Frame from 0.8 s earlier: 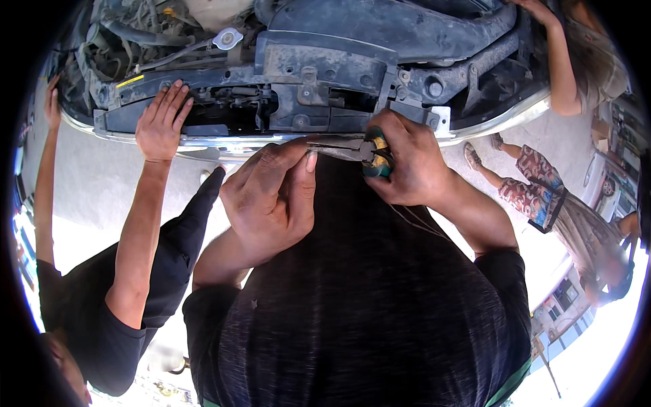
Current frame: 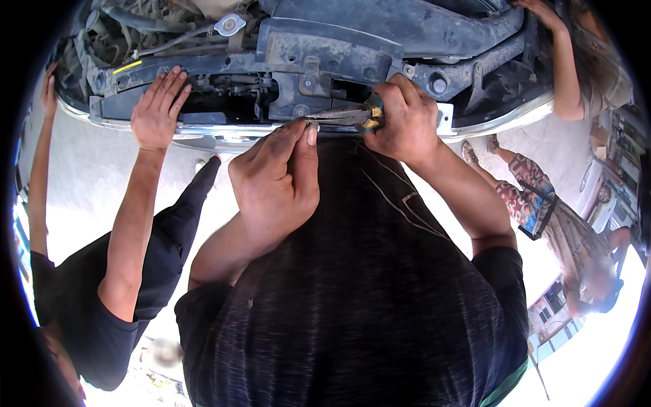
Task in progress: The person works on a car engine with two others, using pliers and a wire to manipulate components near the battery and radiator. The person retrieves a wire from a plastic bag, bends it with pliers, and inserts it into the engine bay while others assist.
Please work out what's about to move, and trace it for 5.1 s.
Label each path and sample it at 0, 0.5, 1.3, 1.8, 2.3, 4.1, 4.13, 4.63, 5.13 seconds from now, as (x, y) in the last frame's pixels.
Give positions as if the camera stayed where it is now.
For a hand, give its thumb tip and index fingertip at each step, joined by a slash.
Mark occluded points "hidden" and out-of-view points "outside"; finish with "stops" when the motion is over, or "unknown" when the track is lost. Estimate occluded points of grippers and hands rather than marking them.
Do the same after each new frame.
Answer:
needle-nose pliers with green and yellow handles: (363, 117) (376, 119) (376, 110) (365, 96) (357, 86) (339, 52) (339, 51) (351, 63) (360, 67)
thin metal wire: hidden hidden hidden hidden hidden (270, 153) (270, 153) (269, 166) (268, 182)
left hand: (312, 134)/(305, 124) (332, 139)/(327, 125) (326, 120)/(324, 117) (312, 97)/(321, 98) (307, 91)/(319, 95) (281, 61)/(299, 62) (281, 60)/(298, 61) (288, 72)/(301, 71) (293, 76)/(313, 81)
right hand: (373, 119)/(376, 86) (372, 122)/(381, 89) (386, 112)/(394, 80) (377, 114)/(383, 76) (372, 102)/(377, 70) (369, 56)/(361, 35) (370, 56)/(360, 33) (372, 80)/(371, 41) (375, 80)/(379, 46)

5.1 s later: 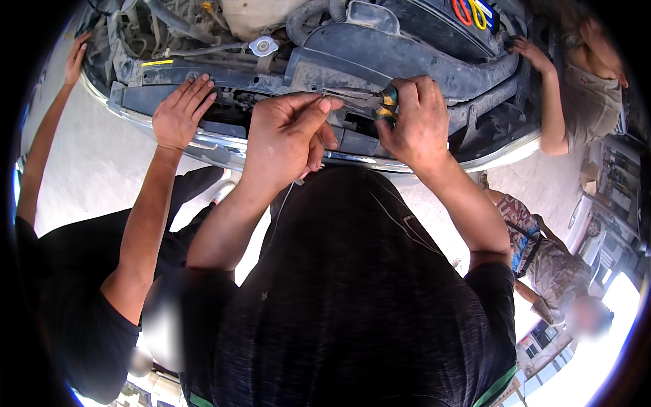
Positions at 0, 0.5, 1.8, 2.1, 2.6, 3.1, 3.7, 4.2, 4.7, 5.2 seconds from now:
needle-nose pliers with green and yellow handles: (375, 102) (377, 95) (371, 128) (372, 125) (388, 107) (394, 95) (390, 96) (382, 95) (382, 85) (392, 82)
thin metal wire: (290, 189) (284, 170) (286, 210) (284, 205) (299, 195) (317, 166) (305, 179) (312, 174) (316, 167) (321, 169)
left hand: (326, 101)/(339, 108) (312, 115)/(323, 84) (319, 139)/(323, 123) (322, 134)/(318, 108) (311, 145)/(331, 113) (324, 129)/(346, 141) (314, 134)/(338, 148) (317, 134)/(343, 144) (324, 127)/(350, 137) (331, 126)/(357, 136)
right hand: (386, 115)/(394, 85) (391, 120)/(399, 88) (392, 147)/(397, 119) (402, 140)/(399, 114) (404, 127)/(414, 97) (405, 126)/(412, 89) (406, 118)/(415, 87) (393, 110)/(406, 86) (388, 105)/(401, 76) (403, 97)/(414, 72)

